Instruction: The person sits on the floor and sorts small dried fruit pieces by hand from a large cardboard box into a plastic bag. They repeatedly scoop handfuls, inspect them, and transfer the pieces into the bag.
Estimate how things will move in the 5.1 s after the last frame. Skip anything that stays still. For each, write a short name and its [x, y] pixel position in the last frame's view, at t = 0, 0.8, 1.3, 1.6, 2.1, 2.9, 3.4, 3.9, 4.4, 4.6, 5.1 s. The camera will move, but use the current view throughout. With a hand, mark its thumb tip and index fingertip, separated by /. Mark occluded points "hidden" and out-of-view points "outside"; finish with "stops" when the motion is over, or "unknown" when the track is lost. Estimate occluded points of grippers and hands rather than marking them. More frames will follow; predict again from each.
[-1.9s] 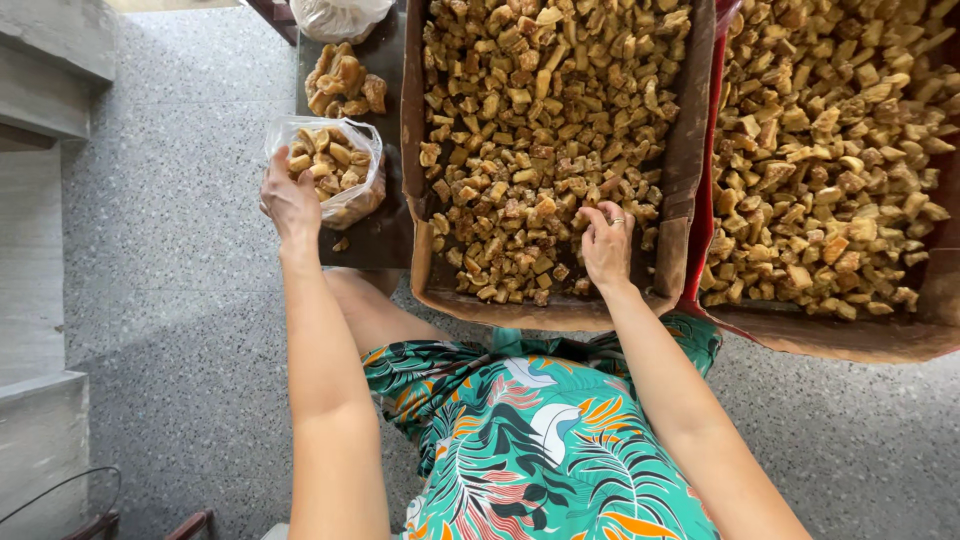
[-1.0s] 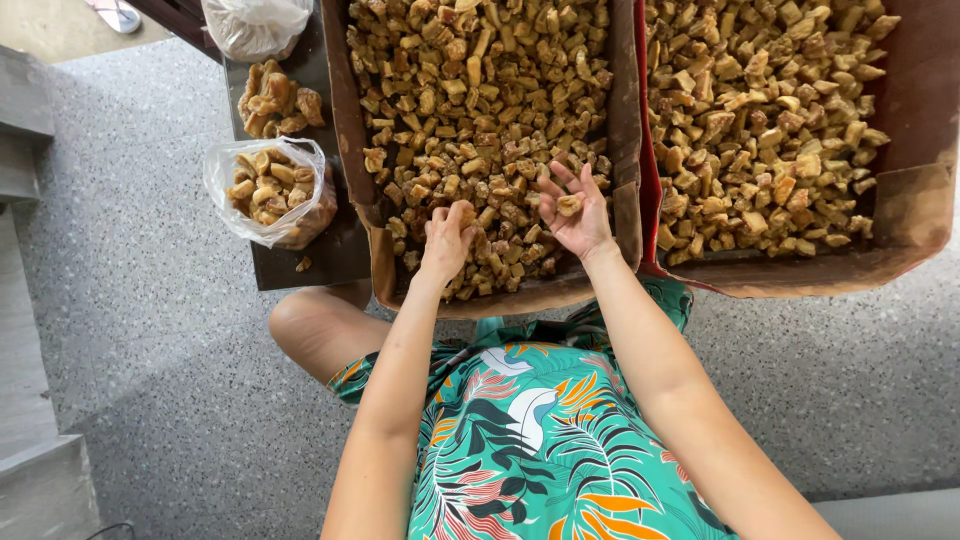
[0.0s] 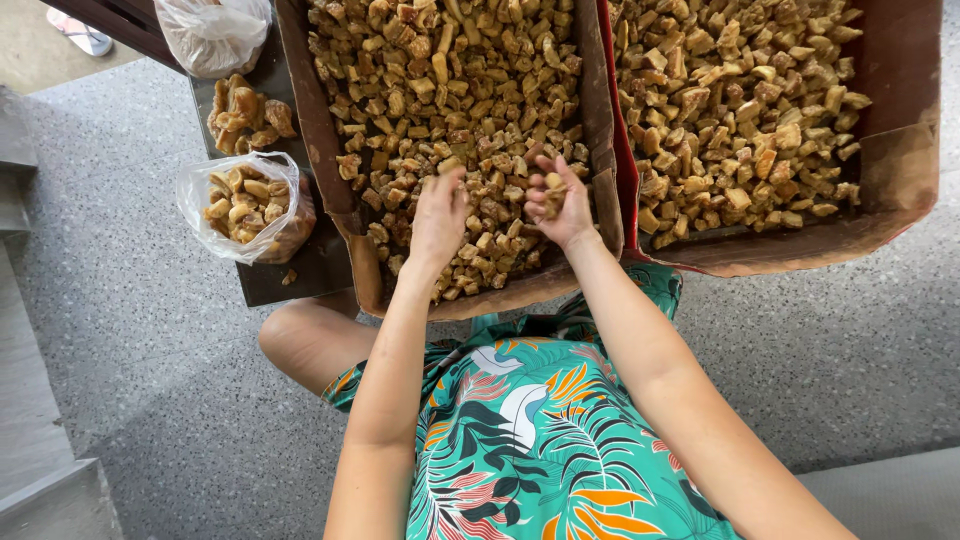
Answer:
handful of golden dried fruit pieces: [554, 193] [518, 196] [507, 208] [506, 213] [516, 209] [517, 207] [508, 210] [529, 204] [815, 76] hidden hidden
left hand: [472, 195]/[470, 165] [440, 188]/[464, 181] [480, 204]/[484, 165] [478, 222]/[504, 167] [367, 202]/[358, 178] [429, 211]/[429, 199] [476, 192]/[482, 174] [431, 260]/[398, 223] [448, 252]/[423, 221] [404, 195]/[399, 173] [389, 200]/[368, 179]
right hand: [561, 156]/[538, 162] [538, 154]/[496, 158] [534, 171]/[498, 170] [527, 173]/[490, 176] [527, 175]/[502, 168] [544, 172]/[509, 168] [534, 174]/[497, 176] [543, 164]/[524, 160] [791, 70]/[801, 64] [795, 93]/[810, 82] [589, 157]/[582, 110]

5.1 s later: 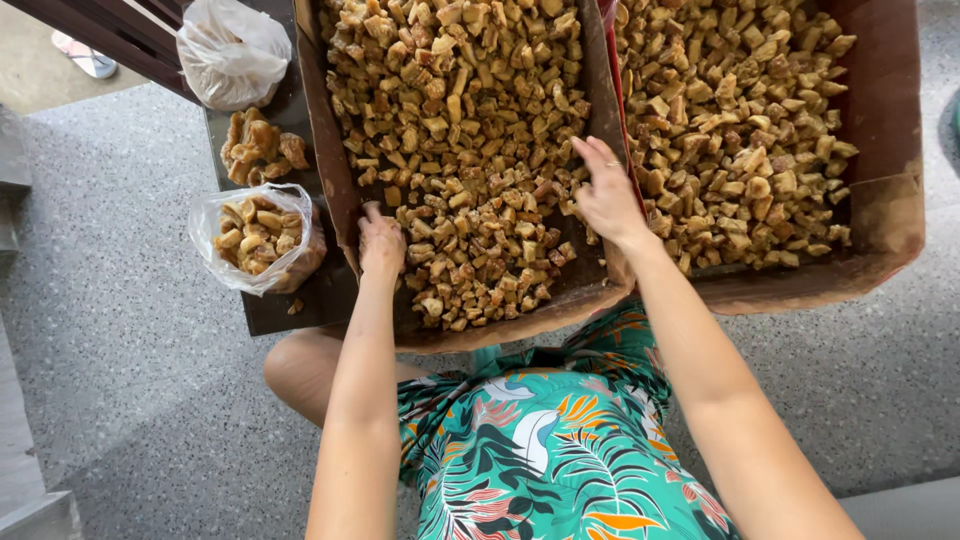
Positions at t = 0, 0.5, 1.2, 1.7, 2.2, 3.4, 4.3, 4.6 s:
handful of golden dried fruit pieces: hidden [430, 244] [484, 256] [482, 251] [485, 253] [521, 255] [503, 258] [515, 254]
left hand: [397, 225]/[378, 205] [434, 257]/[424, 235] [452, 266]/[459, 250] [481, 261]/[475, 250] [475, 254]/[474, 249] [457, 260]/[459, 238] [457, 246]/[461, 235] [427, 226]/[425, 211]
right hand: [592, 189]/[585, 146] [515, 261]/[494, 215] [507, 245]/[490, 224] [503, 241]/[486, 229] [492, 257]/[480, 243] [519, 239]/[521, 233] [505, 242]/[487, 236] [521, 224]/[502, 225]

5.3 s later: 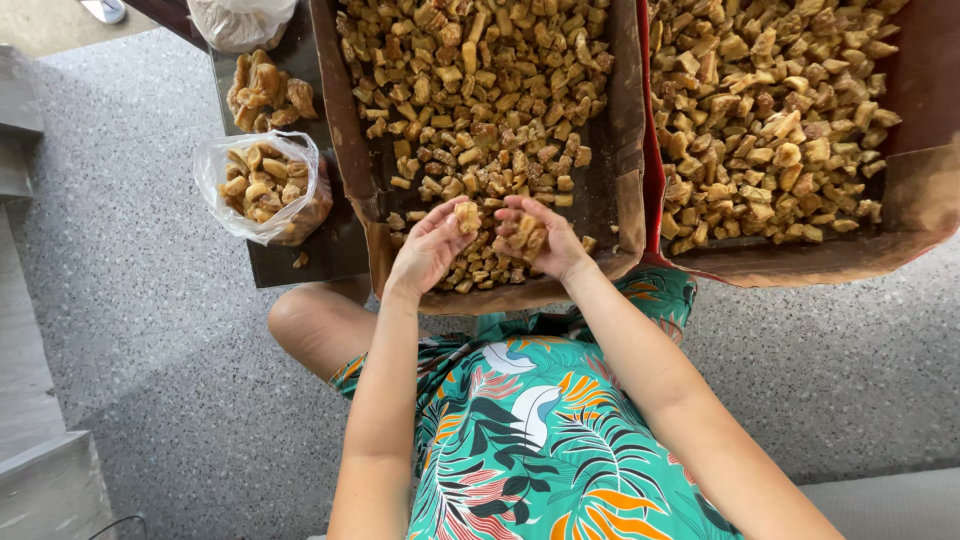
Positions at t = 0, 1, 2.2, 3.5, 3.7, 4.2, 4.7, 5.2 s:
handful of golden dried fruit pieces: [523, 237] [494, 237] [529, 199] [510, 234] [510, 231] [526, 224] [530, 208] [761, 109]
left hand: [451, 216]/[463, 199] [470, 219]/[482, 218] [449, 241]/[445, 213] [494, 218]/[484, 212] [479, 203]/[486, 207] [516, 228]/[523, 190] [420, 232]/[420, 204] [438, 262]/[433, 253]
right hand: [529, 202]/[512, 205] [498, 231]/[489, 224] [559, 166]/[527, 159] [506, 211]/[494, 211] [513, 204]/[495, 209] [547, 180]/[503, 177] [547, 180]/[527, 173] [814, 74]/[787, 71]

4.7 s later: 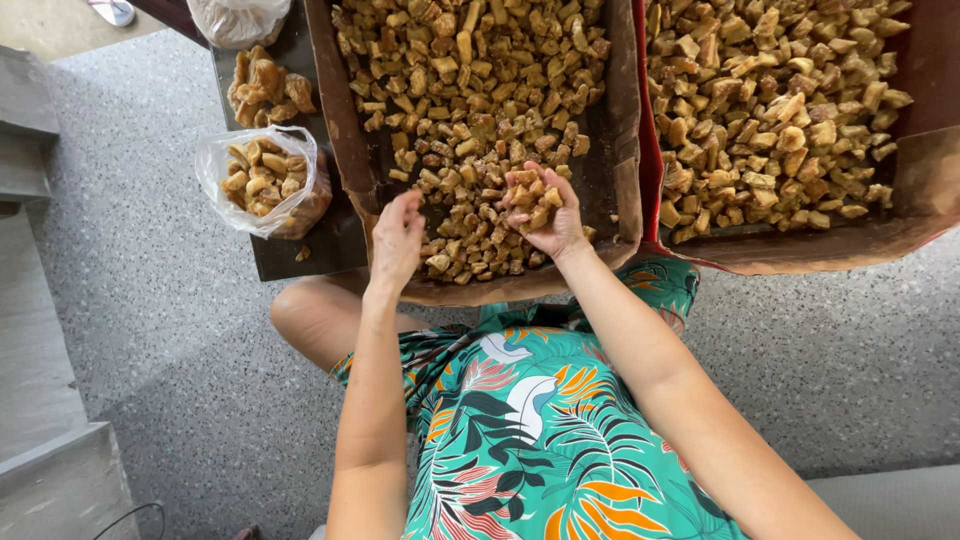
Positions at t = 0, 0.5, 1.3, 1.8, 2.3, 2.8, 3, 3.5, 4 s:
handful of golden dried fruit pieces: [533, 198] [772, 94] hidden hidden hidden hidden hidden hidden hidden
single pale dried fruit piece: hidden [449, 253] [429, 212] [269, 193] hidden hidden hidden hidden hidden
left hand: [423, 223]/[422, 195] [442, 253]/[438, 244] [425, 225]/[416, 209] [284, 203]/[257, 183] [243, 182]/[220, 157] [453, 187]/[439, 153] [473, 202]/[458, 179] [447, 188]/[454, 174] [502, 181]/[507, 187]
right hand: [550, 169]/[530, 163] [828, 56]/[800, 53] [495, 199]/[499, 170] [498, 204]/[499, 176] [497, 206]/[498, 177] [516, 188]/[524, 169] [504, 203]/[511, 170] [548, 151]/[520, 144] [541, 163]/[505, 165]

